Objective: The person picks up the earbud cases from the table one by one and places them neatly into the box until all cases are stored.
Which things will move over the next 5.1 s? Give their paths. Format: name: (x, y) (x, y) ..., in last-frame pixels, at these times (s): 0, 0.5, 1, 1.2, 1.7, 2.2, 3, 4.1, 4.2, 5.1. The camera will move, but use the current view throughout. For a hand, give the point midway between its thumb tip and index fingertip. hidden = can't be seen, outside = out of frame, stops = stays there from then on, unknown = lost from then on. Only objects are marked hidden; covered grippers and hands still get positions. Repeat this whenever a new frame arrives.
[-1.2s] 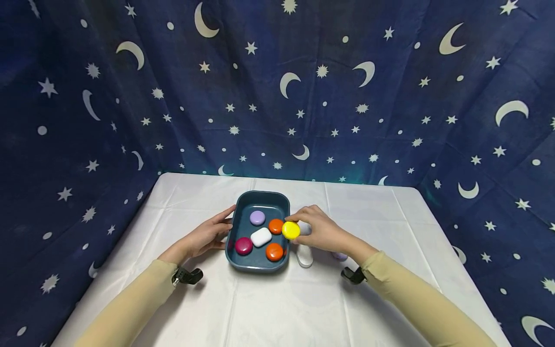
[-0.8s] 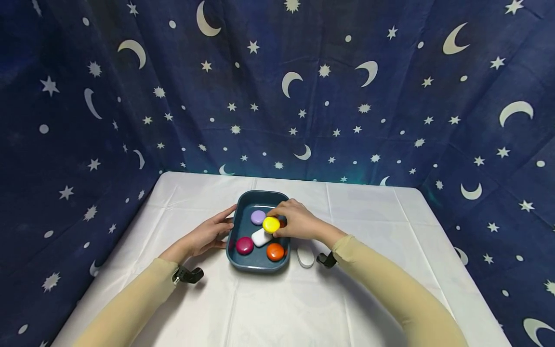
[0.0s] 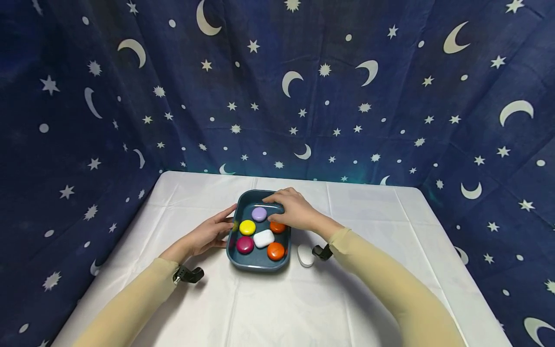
lavender round earbud case: (341, 251) (341, 251) (341, 251) (341, 251) (341, 251) (341, 250) (341, 251) (338, 240) (333, 233) (273, 216)
right hand: (267, 211) (294, 211) (330, 228) (336, 235) (343, 247) (343, 253) (342, 254) (338, 243) (333, 237) (273, 218)

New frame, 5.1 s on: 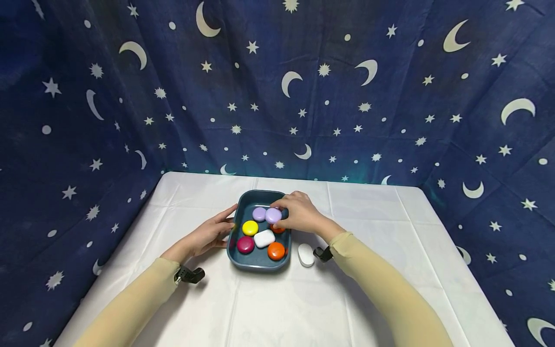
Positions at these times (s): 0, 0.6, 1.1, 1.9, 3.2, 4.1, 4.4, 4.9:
white oval earbud case: (306, 254) (306, 254) (306, 254) (307, 254) (308, 248) (309, 244) (309, 231) (288, 219)
right hand: (273, 218) (283, 207) (304, 223) (307, 256) (309, 250) (309, 248) (308, 234) (288, 223)

